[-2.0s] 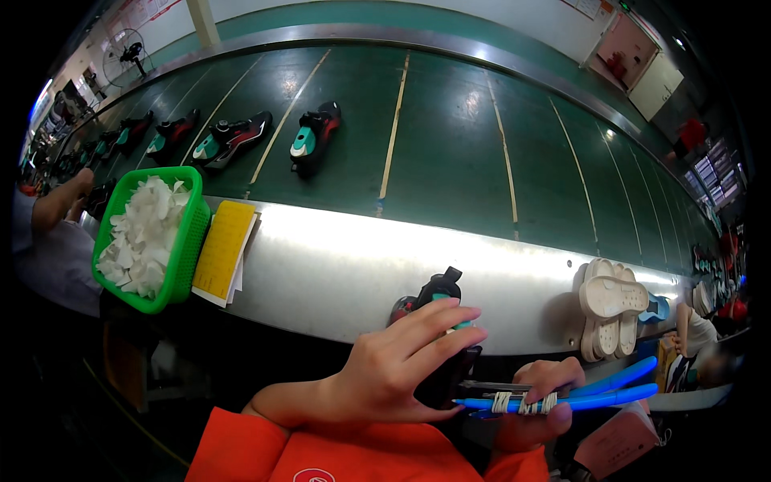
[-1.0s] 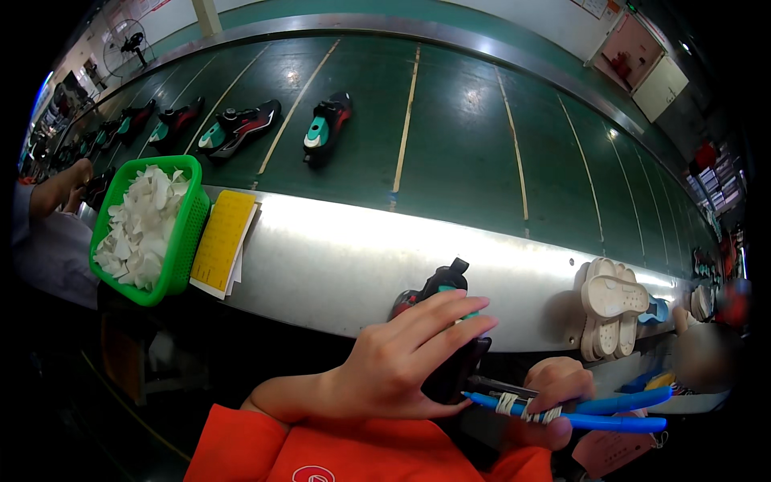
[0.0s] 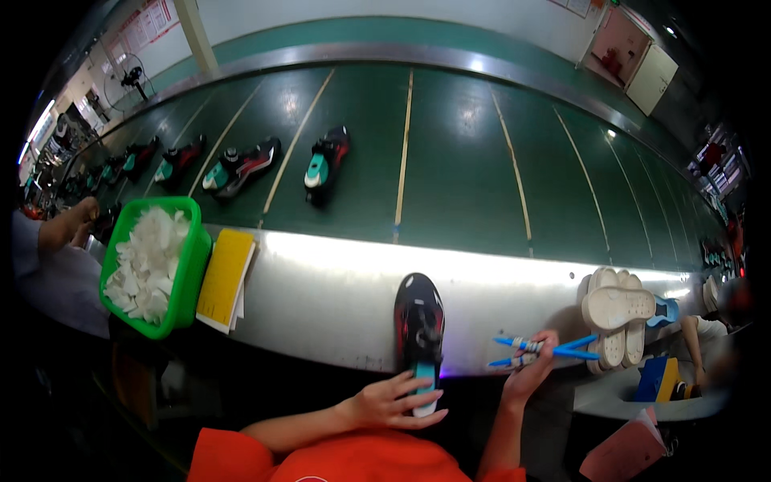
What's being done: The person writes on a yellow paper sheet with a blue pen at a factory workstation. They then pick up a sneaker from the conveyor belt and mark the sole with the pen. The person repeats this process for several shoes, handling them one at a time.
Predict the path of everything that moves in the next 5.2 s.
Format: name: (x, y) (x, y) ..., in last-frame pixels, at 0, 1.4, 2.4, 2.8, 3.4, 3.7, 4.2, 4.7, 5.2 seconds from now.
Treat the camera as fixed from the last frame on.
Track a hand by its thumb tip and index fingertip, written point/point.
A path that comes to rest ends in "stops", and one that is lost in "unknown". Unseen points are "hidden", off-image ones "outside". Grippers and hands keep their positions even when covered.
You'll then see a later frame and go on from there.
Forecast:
bundle of blue pens tied with rubber bands: (534, 349) (519, 340) (514, 334) (514, 339) (535, 389) (514, 414) (496, 415) stops
black, red and teal sneaker: (419, 337) (492, 206) stops
black, red and teal sneaker: (326, 163) (340, 158) (385, 302) (389, 305) (388, 377) (380, 369) (376, 359) (384, 363) (385, 363)
left hand: (423, 402)/(442, 409) (346, 184)/(325, 159) (394, 247)/(373, 239) (410, 246)/(395, 226) (447, 372)/(451, 338) (450, 357)/(452, 323) (447, 360)/(451, 324) (451, 366)/(456, 331) (448, 365)/(453, 331)
right hand: (554, 338)/(538, 343) (532, 332)/(518, 333) (506, 323)/(517, 323) (508, 324)/(515, 327) (543, 386)/(544, 385) (521, 409)/(529, 415) (498, 426)/(506, 422) (488, 439)/(506, 424) (508, 435)/(514, 421)

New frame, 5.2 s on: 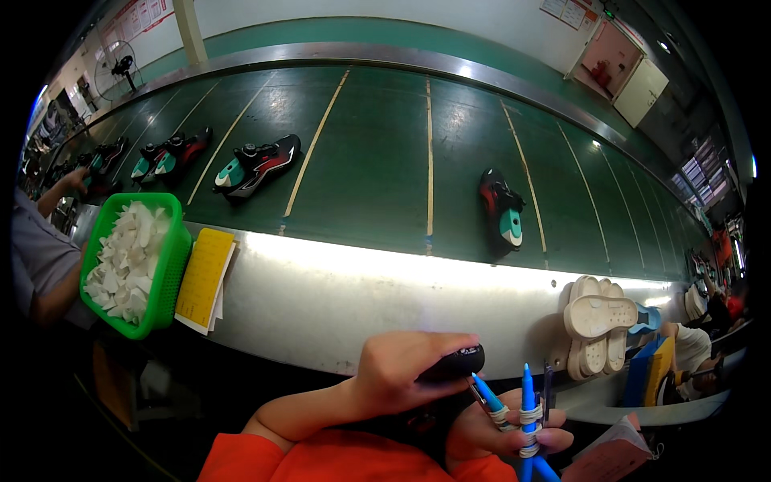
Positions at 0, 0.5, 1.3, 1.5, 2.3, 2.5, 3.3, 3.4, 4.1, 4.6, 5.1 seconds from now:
bundle of blue pens tied with rubber bands: (522, 419) (536, 417) (550, 437) (532, 404) (492, 390) (510, 407) (504, 451) (504, 451) (498, 456) (488, 466) (487, 479)
black, red and teal sneaker: (440, 375) (446, 380) (446, 380) (405, 325) (385, 345) (391, 380) (403, 392) (405, 393) (397, 387) (392, 388) (390, 387)
left hand: (463, 373)/(473, 339) (470, 379)/(477, 348) (468, 376)/(472, 346) (433, 283)/(417, 252) (386, 407)/(400, 428) (393, 416)/(406, 384) (420, 425)/(434, 382) (422, 426)/(436, 382) (419, 428)/(427, 377) (415, 422)/(424, 380) (412, 423)/(423, 376)
right hand: (535, 436)/(533, 423) (554, 417)/(552, 414) (564, 427)/(568, 419) (554, 402)/(541, 389) (510, 372)/(494, 377) (536, 392)/(516, 396) (548, 454)/(507, 442) (547, 450)/(508, 441) (535, 471)/(503, 443) outside/(493, 455) outside/(484, 476)

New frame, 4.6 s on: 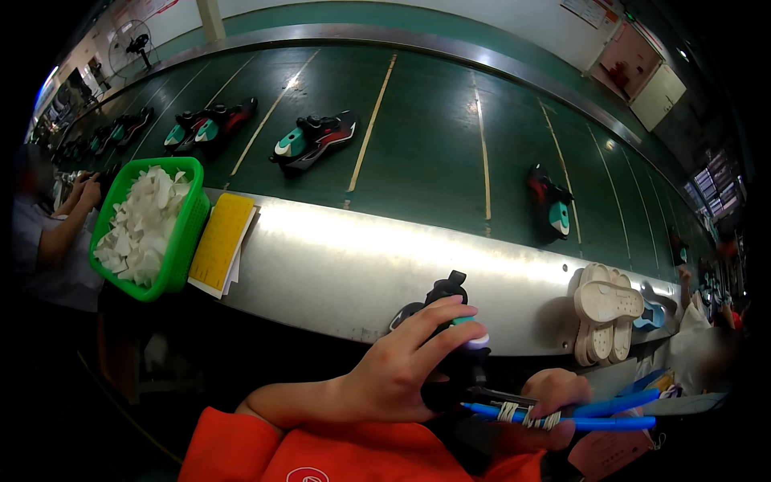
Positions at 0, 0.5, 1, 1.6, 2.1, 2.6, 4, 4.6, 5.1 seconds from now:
bundle of blue pens tied with rubber bands: (540, 416) (540, 429) (534, 367) (509, 386) (499, 382) (491, 381) (496, 333) stops
black, red and teal sneaker: (449, 340) (447, 338) (447, 323) (547, 202) stops
black, red and teal sneaker: (314, 141) (314, 141) (314, 141) (314, 141) (314, 141) (314, 141) (362, 243) (338, 267) (338, 267)
left hand: (460, 382)/(480, 331) (456, 384)/(479, 327) (412, 401)/(431, 405) (503, 310)/(528, 296) outside outside (347, 289)/(327, 249) (203, 464)/outside (179, 434)/outside
right hand: (570, 426)/(540, 407) (548, 460)/(535, 427) (559, 360)/(542, 362) (527, 374)/(510, 378) (516, 366)/(499, 372) (512, 365)/(493, 372) (516, 325)/(501, 327) stops

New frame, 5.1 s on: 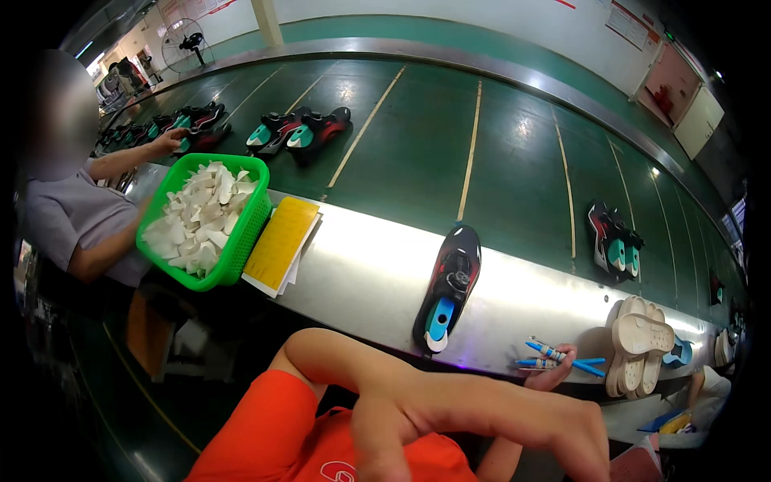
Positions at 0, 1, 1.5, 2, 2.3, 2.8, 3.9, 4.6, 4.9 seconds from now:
bundle of blue pens tied with rubber bands: (552, 359) (557, 347) (566, 390) (547, 392) (540, 392) (557, 385) (564, 367) (519, 374) (519, 383)
black, red and teal sneaker: (449, 288) (442, 341) (458, 361) (465, 347) (467, 344) (473, 351) (450, 321) (416, 328) (418, 323)
left hand: (312, 468)/outside (474, 335)/(480, 307) (489, 355)/(503, 324) (494, 342)/(510, 304) (492, 341)/(509, 301) (495, 347)/(512, 308) (479, 300)/(475, 268) (398, 411)/(407, 414) (409, 390)/(410, 395)
right hand: (574, 353)/(560, 353) (551, 341)/(561, 338) (564, 380)/(581, 387) (541, 379)/(566, 396) (538, 385)/(554, 397) (562, 376)/(571, 392) (583, 366)/(567, 356) (537, 354)/(523, 363) (536, 363)/(521, 372)

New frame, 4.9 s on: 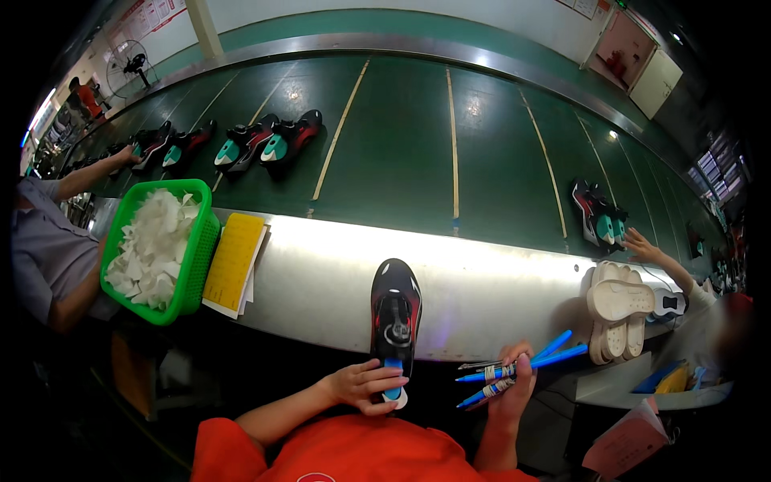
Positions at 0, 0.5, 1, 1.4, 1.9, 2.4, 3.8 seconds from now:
bundle of blue pens tied with rubber bands: (510, 375) (526, 431) (506, 425) (496, 427) (483, 434) (480, 435) (540, 373)
black, red and teal sneaker: (394, 325) (402, 376) (389, 367) (373, 363) (357, 362) (350, 361) (366, 330)
left hand: (397, 396)/(399, 403) (440, 406)/(447, 342) (438, 404)/(440, 336) (432, 404)/(432, 336) (421, 405)/(420, 335) (418, 406)/(415, 336) (402, 402)/(409, 391)
right hand: (525, 352)/(510, 363) (550, 447)/(523, 415) (530, 433)/(504, 408) (516, 443)/(496, 413) (495, 454)/(484, 420) (490, 456)/(480, 421) (561, 365)/(540, 368)

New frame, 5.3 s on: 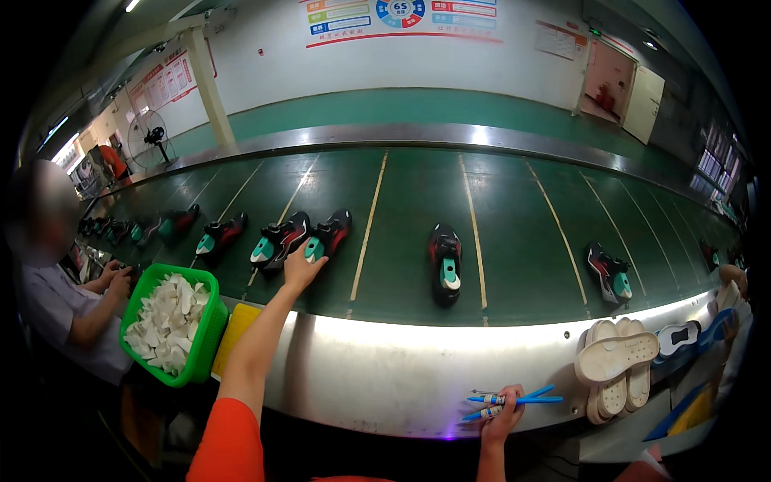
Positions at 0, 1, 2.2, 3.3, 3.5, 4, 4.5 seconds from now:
bundle of blue pens tied with rubber bands: (504, 404) (500, 403) (493, 450) (448, 452) (461, 456) (463, 454) (458, 450)
black, red and teal sneaker: (328, 237) (369, 351) (385, 413) (400, 425) (410, 431) (407, 429) (372, 392)
left hand: (324, 258)/(309, 238) (342, 354)/(338, 343) (404, 410)/(397, 379) (408, 423)/(403, 390) (414, 427)/(408, 399) (411, 426)/(403, 396) (387, 364)/(371, 337)
right hand: (513, 388)/(505, 398) (514, 388)/(506, 397) (487, 445)/(513, 444) (432, 444)/(478, 451) (449, 439)/(490, 456) (448, 437)/(485, 447) (460, 451)/(475, 435)

